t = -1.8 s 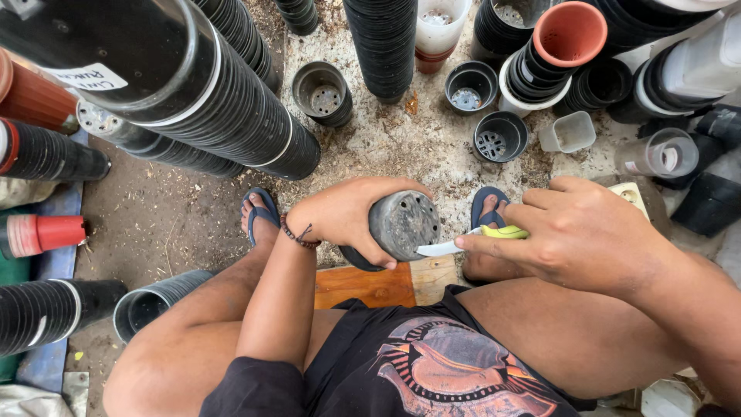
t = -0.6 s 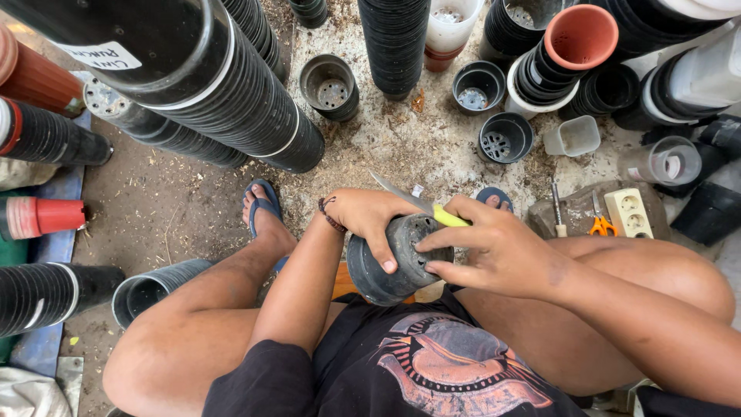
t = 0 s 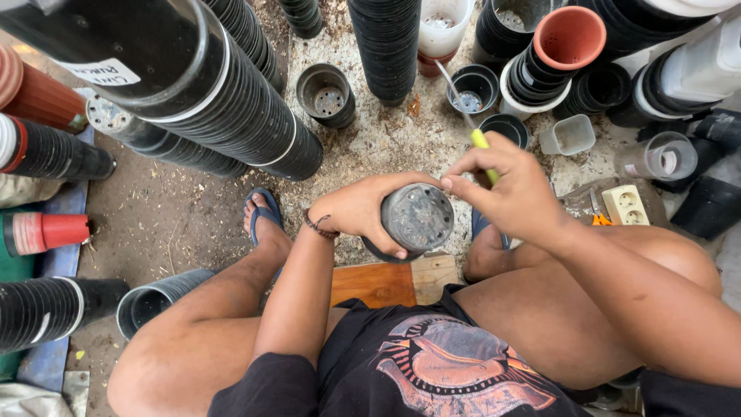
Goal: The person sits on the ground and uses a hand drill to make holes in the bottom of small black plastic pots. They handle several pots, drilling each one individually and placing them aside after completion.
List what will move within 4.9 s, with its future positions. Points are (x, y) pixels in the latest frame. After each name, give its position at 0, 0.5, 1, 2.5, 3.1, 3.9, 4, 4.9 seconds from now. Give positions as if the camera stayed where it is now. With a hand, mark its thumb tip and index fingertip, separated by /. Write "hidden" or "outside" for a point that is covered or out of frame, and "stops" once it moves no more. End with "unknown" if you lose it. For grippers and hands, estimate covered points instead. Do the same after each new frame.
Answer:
small black plastic pot: (409, 221) (389, 185) (387, 175) (366, 176) (312, 152) (334, 119) (338, 120) (364, 87)
knife with yellow-green handle: (474, 131) (490, 176) (468, 219) (611, 207) (579, 216) stops
left hand: (401, 258)/(436, 188) (391, 223)/(404, 141) (389, 212)/(397, 130) (350, 181)/(325, 101) (247, 102)/(309, 104) (251, 69)/(336, 82) (255, 75)/(334, 82) (315, 50)/(316, 21)
right hand: (448, 186)/(451, 178) (499, 191)/(488, 167) (494, 241)/(460, 221) (604, 216)/(615, 202) (538, 238)/(531, 234) (580, 239)/(543, 224) (587, 231)/(551, 228) (350, 163)/(346, 125)

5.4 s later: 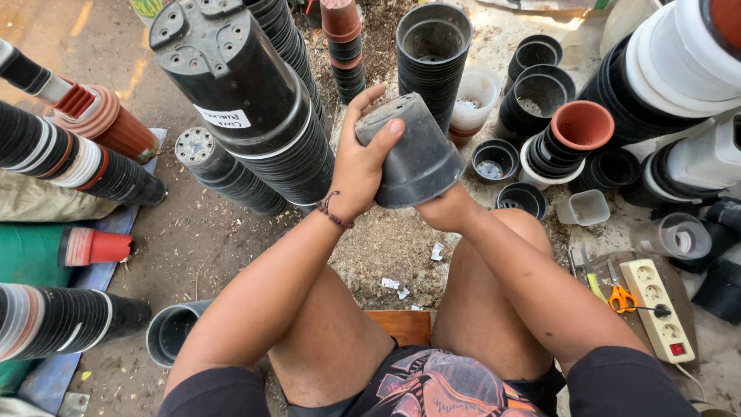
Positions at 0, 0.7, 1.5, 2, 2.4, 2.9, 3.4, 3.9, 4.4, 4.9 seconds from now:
small black plastic pot: (409, 152) (419, 166) (412, 167) (409, 169) (409, 172) (395, 165) (387, 167) (374, 154) (378, 149) (423, 154)
soldering iron with wooden handle: (572, 266) (572, 266) (572, 266) (572, 266) (572, 266) (572, 266) (572, 266) (572, 266) (572, 266) (580, 287)
left hand: (401, 125)/(384, 86) (402, 153)/(406, 77) (403, 177)/(377, 66) (403, 185)/(384, 63) (384, 176)/(388, 62) (379, 172)/(358, 52) (368, 166)/(360, 63) (386, 160)/(348, 63) (383, 168)/(345, 74) (436, 204)/(422, 98)
right hand: (401, 191)/(391, 166) (389, 193)/(384, 158) (380, 192)/(375, 152) (376, 193)/(371, 151) (375, 184)/(373, 140) (393, 212)/(388, 171) (392, 212)/(390, 166) (433, 212)/(454, 212) (572, 311)/(543, 312) (603, 302)/(576, 288)

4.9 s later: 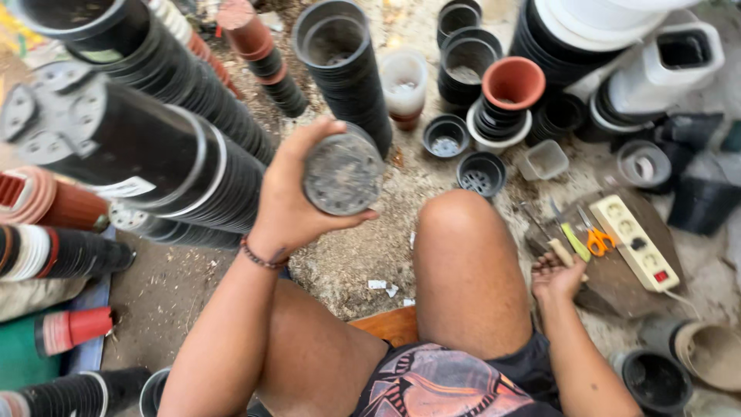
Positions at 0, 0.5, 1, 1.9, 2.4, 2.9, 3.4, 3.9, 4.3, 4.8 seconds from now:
small black plastic pot: (344, 171) (327, 200) (357, 202) (365, 189) (366, 190) (363, 189) (361, 190) (364, 193) (367, 198) (369, 202)
soldering iron with wooden handle: (555, 243) (594, 103) (520, 167) (475, 167) (471, 168) (461, 171) (454, 174) (461, 170) (464, 165) (461, 170)
left hand: (373, 215)/(324, 119) (355, 235)/(321, 150) (380, 252)/(373, 158) (388, 230)/(382, 159) (385, 232)/(387, 161) (383, 234)/(384, 162) (380, 233)/(383, 164) (385, 234)/(384, 166) (385, 243)/(388, 170) (379, 247)/(387, 174)
right hand: (583, 249)/(555, 243) (659, 106)/(642, 120) (615, 175)/(585, 183) (554, 201)/(541, 189) (542, 201)/(530, 187) (535, 209)/(519, 196) (529, 214)/(517, 201) (527, 211)/(518, 202) (530, 215)/(522, 203) (533, 228)/(522, 209)

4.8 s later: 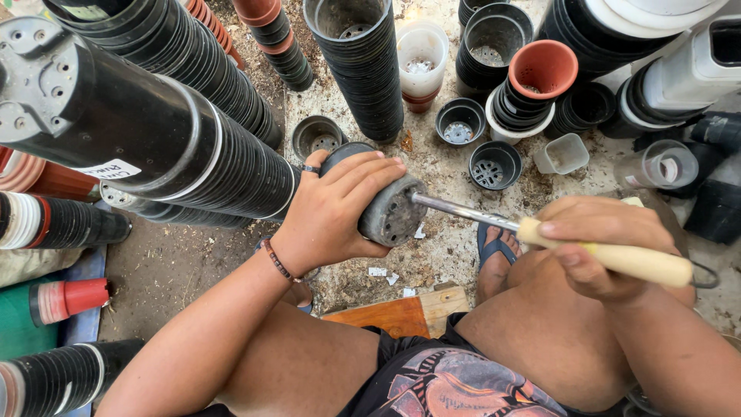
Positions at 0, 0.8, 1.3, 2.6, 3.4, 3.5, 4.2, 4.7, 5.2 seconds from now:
soldering iron with wooden handle: (528, 231) (542, 222) (537, 222) (529, 229) (528, 233) (526, 233) (537, 232) (532, 233) (527, 239)
left hand: (385, 248)/(399, 169) (384, 241)/(391, 164) (384, 247)/(396, 167) (385, 242)/(396, 167) (384, 246)/(398, 169) (384, 245)/(396, 170) (383, 236)/(385, 159) stops
right hand: (565, 248)/(553, 224) (583, 235)/(568, 217) (573, 239)/(561, 220) (558, 239)/(548, 224) (557, 251)/(549, 232) (558, 248)/(549, 230) (569, 241)/(558, 228) (559, 247)/(551, 231) (551, 258)/(544, 238)

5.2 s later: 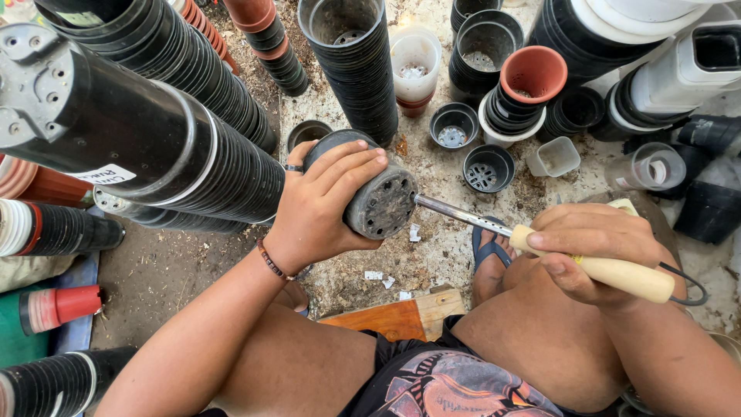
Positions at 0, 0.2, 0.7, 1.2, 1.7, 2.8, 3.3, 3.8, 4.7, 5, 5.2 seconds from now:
soldering iron with wooden handle: (521, 237) (522, 238) (524, 234) (537, 240) (526, 242) (517, 246) (512, 248) (522, 243) (504, 248) stops
left hand: (382, 234)/(384, 162) (380, 235)/(381, 159) (381, 231)/(379, 159) (381, 228)/(368, 152) (380, 226)/(371, 151) (382, 225)/(375, 154) (381, 224)/(374, 153) (380, 221)/(369, 149) (387, 220)/(369, 144) stops
right hand: (545, 256)/(538, 237) (544, 256)/(538, 237) (546, 250)/(540, 234) (568, 250)/(557, 236) (551, 256)/(545, 240) (535, 264)/(533, 243) (527, 267)/(527, 246) (541, 259)/(538, 240) (525, 263)/(523, 245) stops

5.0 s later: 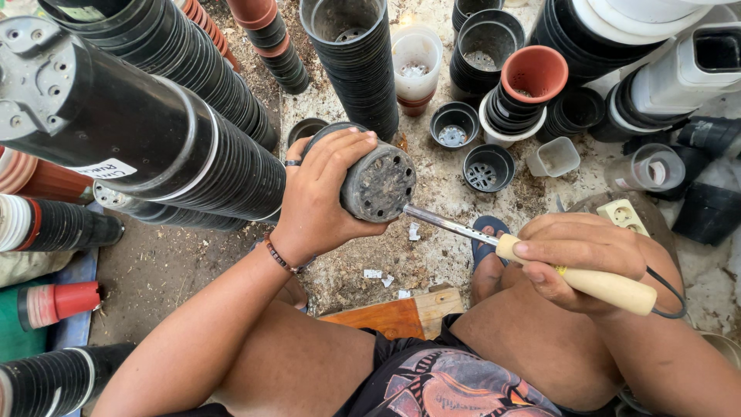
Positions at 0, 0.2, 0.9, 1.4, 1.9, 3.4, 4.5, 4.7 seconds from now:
right hand: (526, 260)/(525, 242) (525, 262)/(524, 244) (515, 268)/(513, 248) (520, 267)/(516, 249) (528, 271)/(522, 252) (518, 269)/(517, 249) (541, 268)/(534, 247) (535, 268)/(528, 246)

